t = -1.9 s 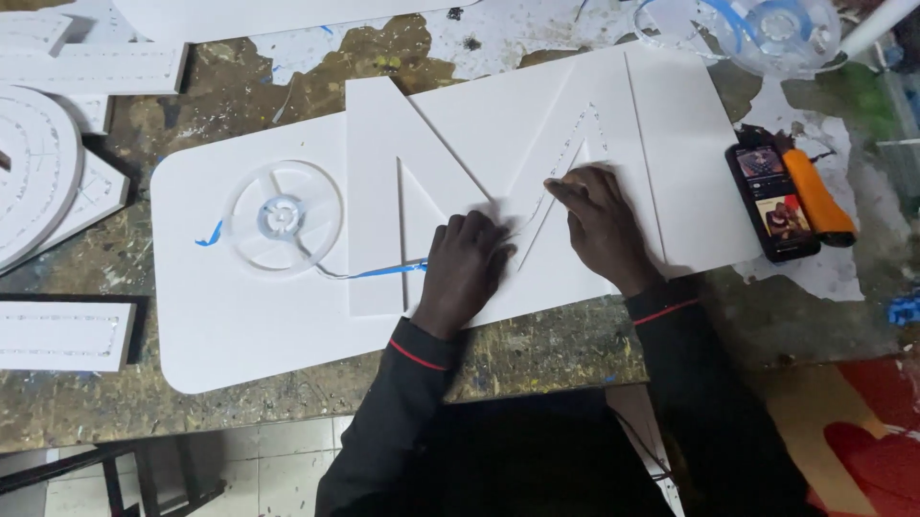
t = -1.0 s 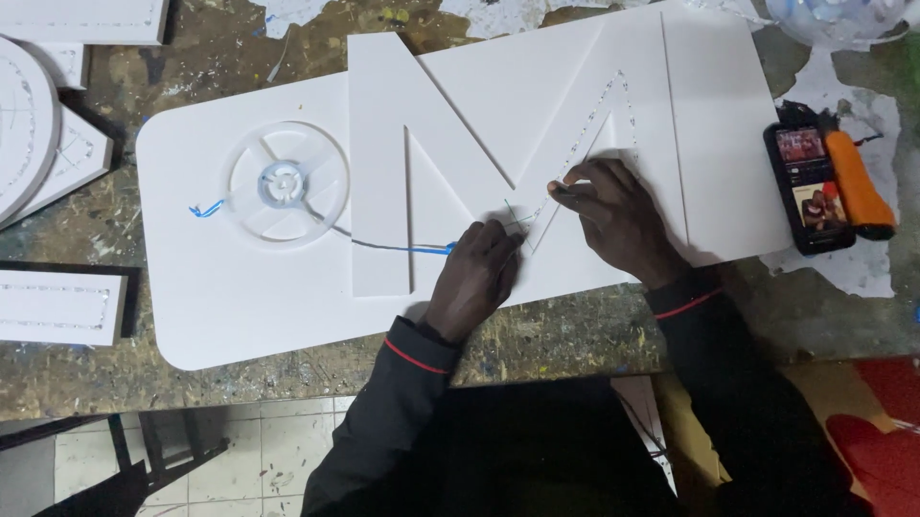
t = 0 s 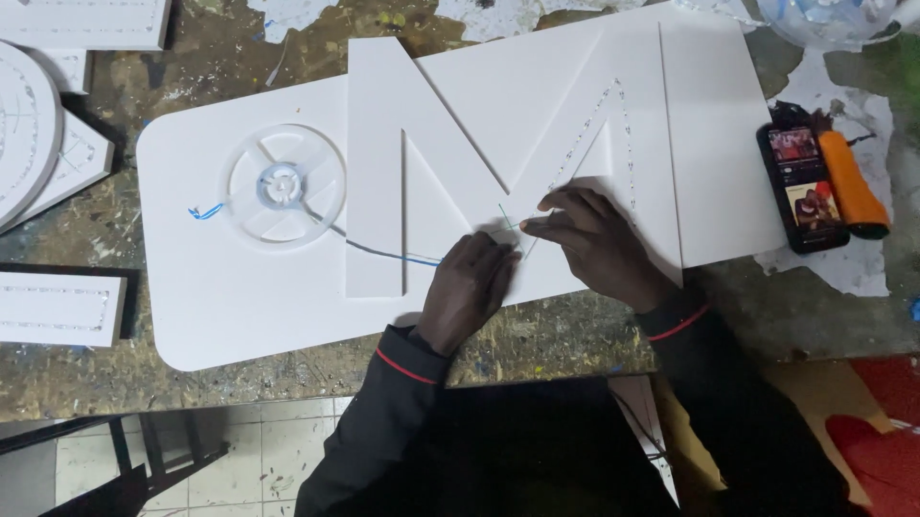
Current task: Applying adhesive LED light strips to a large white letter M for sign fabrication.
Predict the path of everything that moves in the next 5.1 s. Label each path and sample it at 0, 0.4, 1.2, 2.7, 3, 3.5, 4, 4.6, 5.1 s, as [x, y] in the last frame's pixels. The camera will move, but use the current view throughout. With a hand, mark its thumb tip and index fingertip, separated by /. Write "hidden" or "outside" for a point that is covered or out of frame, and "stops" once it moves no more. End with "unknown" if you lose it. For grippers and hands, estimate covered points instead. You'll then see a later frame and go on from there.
LED strip with blue backing: [523, 238] [512, 246] [514, 247] [504, 256] [501, 249] [504, 249] [505, 247] [503, 242] [498, 241]
left hand: [517, 257]/[516, 251] [497, 262]/[492, 261] [506, 261]/[505, 253] [484, 273]/[489, 270] [481, 258]/[484, 253] [489, 246]/[489, 244] [496, 242]/[494, 239] [497, 239]/[496, 234] [485, 232]/[474, 222]
right hand: [567, 234]/[530, 230] [559, 237]/[528, 237] [543, 235]/[530, 210] [542, 243]/[521, 247] [541, 248]/[524, 254] [539, 250]/[516, 255] [536, 250]/[516, 255] [533, 252]/[508, 255] [534, 262]/[509, 256]

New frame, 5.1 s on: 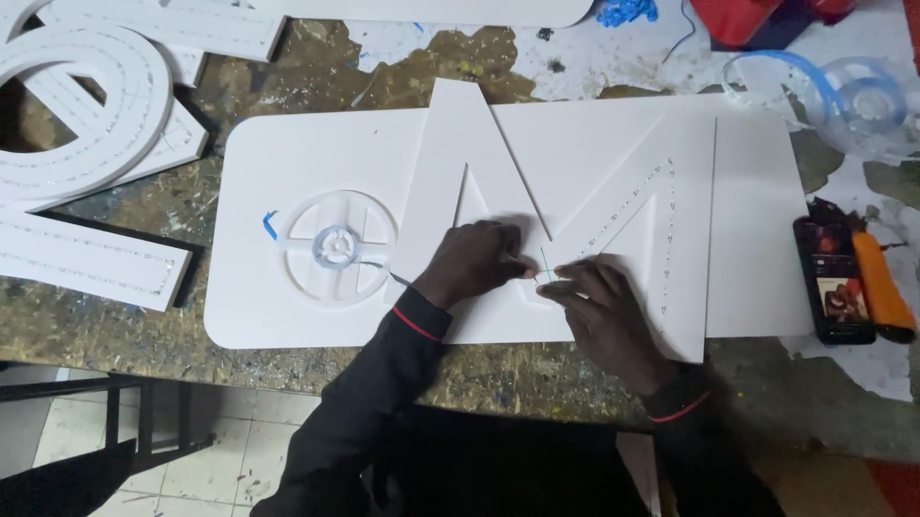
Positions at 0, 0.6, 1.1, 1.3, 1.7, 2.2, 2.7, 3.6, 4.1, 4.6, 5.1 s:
large white letter M: [552, 247] [552, 247] [552, 247] [553, 249] [569, 264] [573, 248] [572, 248] [573, 249] [573, 249] [565, 234] [553, 246]
LED strip with blue backing: [536, 280] [513, 259] [526, 277] [527, 275] [546, 295] [546, 273] [536, 264] [535, 257] [534, 256] [494, 244] [479, 242]
left hand: [527, 270]/[516, 259] [387, 120]/[373, 131] [519, 266]/[513, 245] [524, 259]/[496, 247] [525, 287]/[504, 278] [525, 264]/[509, 262] [508, 243]/[488, 238] [508, 238]/[496, 230] [507, 236]/[498, 229] [446, 221]/[431, 222] [360, 179]/[357, 181]
right hand: [567, 307]/[544, 296] [572, 312]/[547, 296] [617, 338]/[608, 305] [621, 346]/[649, 295] [691, 322]/[658, 279] [593, 291]/[578, 282] [593, 293]/[589, 293] [597, 294]/[573, 279] [583, 295]/[564, 281] [533, 273]/[524, 231] [537, 294]/[525, 261]

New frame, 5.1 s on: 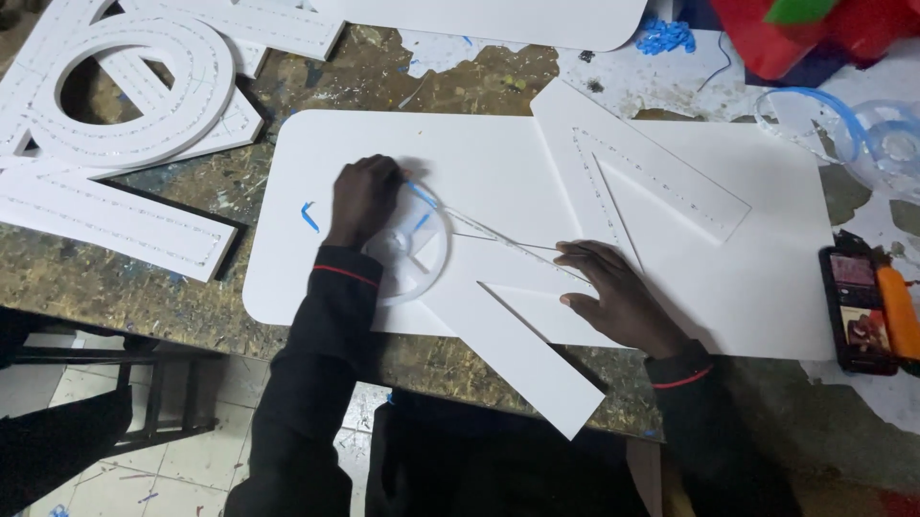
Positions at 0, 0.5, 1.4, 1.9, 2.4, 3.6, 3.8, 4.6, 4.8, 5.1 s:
large white letter M: [582, 254] [586, 255] [602, 232] [653, 235] stops
clear plastic LED reel: [395, 241] [445, 183] stops
LED strip with blue backing: [510, 244] [502, 256] [538, 239] [590, 247] [612, 235] [595, 249] [593, 247] [577, 248] stops
left hand: [401, 175]/[398, 177] [307, 161]/[282, 141] [467, 235]/[464, 230] [538, 233]/[523, 236] [571, 213]/[551, 217] [538, 246]/[550, 243] [526, 243]/[542, 241] [517, 245]/[516, 248] stops
right hand: [564, 298]/[556, 264] [571, 298]/[566, 261] [649, 271]/[641, 258] [696, 266]/[693, 262] stops

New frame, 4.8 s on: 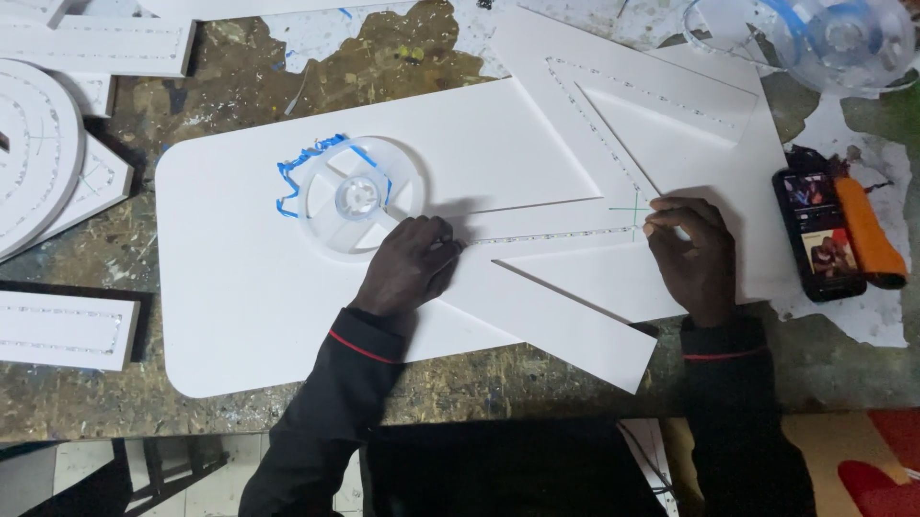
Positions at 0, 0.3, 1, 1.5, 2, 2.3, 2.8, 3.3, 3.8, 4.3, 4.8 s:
large white letter M: [601, 201] [601, 201] [601, 201] [601, 201] [601, 201] [602, 202] [604, 221] [614, 232] [622, 232] stops
clear plastic LED reel: [361, 197] [361, 197] [361, 197] [361, 197] [361, 197] [361, 197] [361, 197] [361, 202] [384, 213] [342, 148] [413, 177]
LED strip with blue backing: [517, 237] [517, 239] [500, 244] [505, 244] [504, 241] [480, 241] [471, 242] [434, 235] [450, 226] [493, 207] [497, 230]
left hand: [456, 251]/[453, 253] [456, 255]/[458, 256] [458, 252]/[453, 256] [454, 252]/[455, 255] [453, 252]/[456, 252] [458, 253]/[456, 250] [446, 249]/[458, 241] [405, 256]/[378, 208] [402, 210]/[432, 168] [269, 154]/[271, 151] [336, 186]/[334, 175]
right hand: [646, 226]/[647, 225] [647, 226]/[646, 224] [508, 306]/[518, 251] [630, 268]/[651, 222] [579, 268]/[572, 234] [520, 260]/[502, 239] [509, 270]/[499, 242] [452, 252]/[444, 230] [461, 230]/[454, 230] [510, 205]/[507, 206] [496, 233]/[481, 181]

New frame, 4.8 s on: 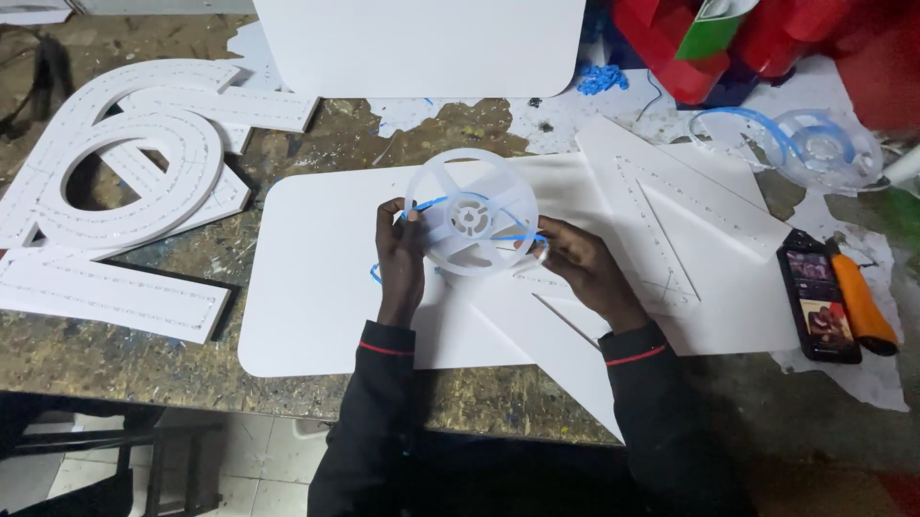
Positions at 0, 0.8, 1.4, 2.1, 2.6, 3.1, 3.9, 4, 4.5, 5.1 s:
clear plastic LED reel: [470, 214] [474, 251] [465, 211] [462, 202] [433, 200] [323, 179] [392, 175] [385, 168] [367, 158] [446, 178]
LED strip with blue backing: [535, 256] [567, 254] [518, 280] [519, 261] [504, 261] [543, 245] [483, 280] [491, 283] [510, 268] [508, 276]
left hand: [410, 214]/[409, 208] [464, 255]/[448, 234] [461, 225]/[432, 205] [454, 212]/[415, 180] [424, 204]/[385, 168] [319, 184]/[283, 182] [394, 181]/[346, 168] [385, 175]/[336, 165] [383, 176]/[350, 170] [441, 182]/[406, 173]
right hand: [534, 256]/[525, 217] [584, 247]/[572, 239] [520, 265]/[513, 266] [588, 236]/[585, 219] [505, 243]/[503, 247] [581, 255]/[568, 239] [498, 272]/[487, 278] [517, 271]/[502, 269] [562, 245]/[569, 198] [513, 262]/[510, 274]

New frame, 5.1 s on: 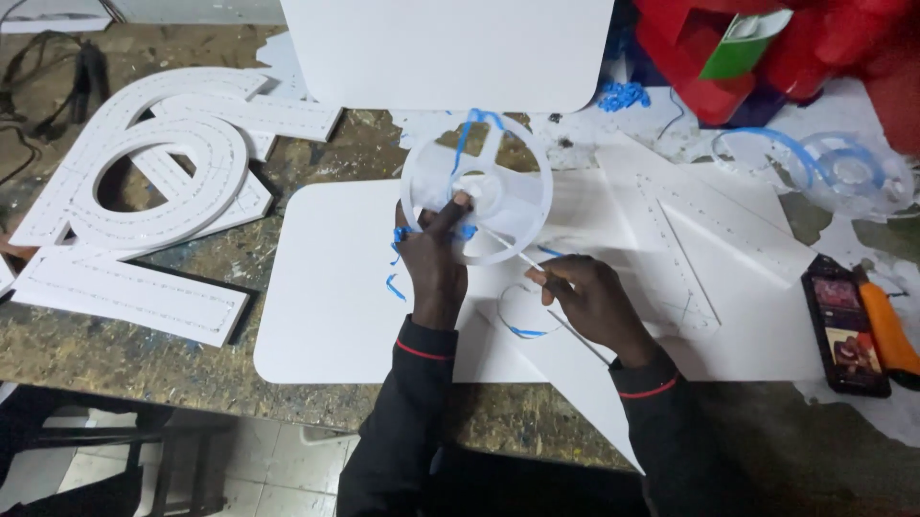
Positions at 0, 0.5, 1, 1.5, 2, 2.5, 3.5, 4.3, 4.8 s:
large white letter M: [654, 292] [654, 292] [654, 292] [654, 292] [654, 292] [654, 292] [654, 292] [654, 292] [620, 294]
clear plastic LED reel: [477, 190] [395, 173] [490, 202] [443, 194] [424, 214] [273, 83] [273, 83] hidden hidden
LED strip with blue backing: [528, 287] [573, 287] [527, 289] [544, 280] [567, 280] [566, 284] [482, 262] [512, 284] [495, 272]
left hand: [464, 193]/[429, 182] [386, 170]/[357, 168] [484, 198]/[447, 187] [451, 193]/[408, 180] [422, 218]/[401, 203] [334, 210]/[318, 217] [391, 217]/[382, 206] [502, 283]/[497, 282] [477, 261]/[468, 261]
right hand: [533, 274]/[530, 286] [617, 276]/[601, 273] [526, 265]/[518, 247] [578, 284]/[563, 277] [695, 248]/[671, 270] [639, 260]/[630, 248] [631, 227]/[620, 218] [557, 308]/[545, 291] [536, 312]/[533, 288]

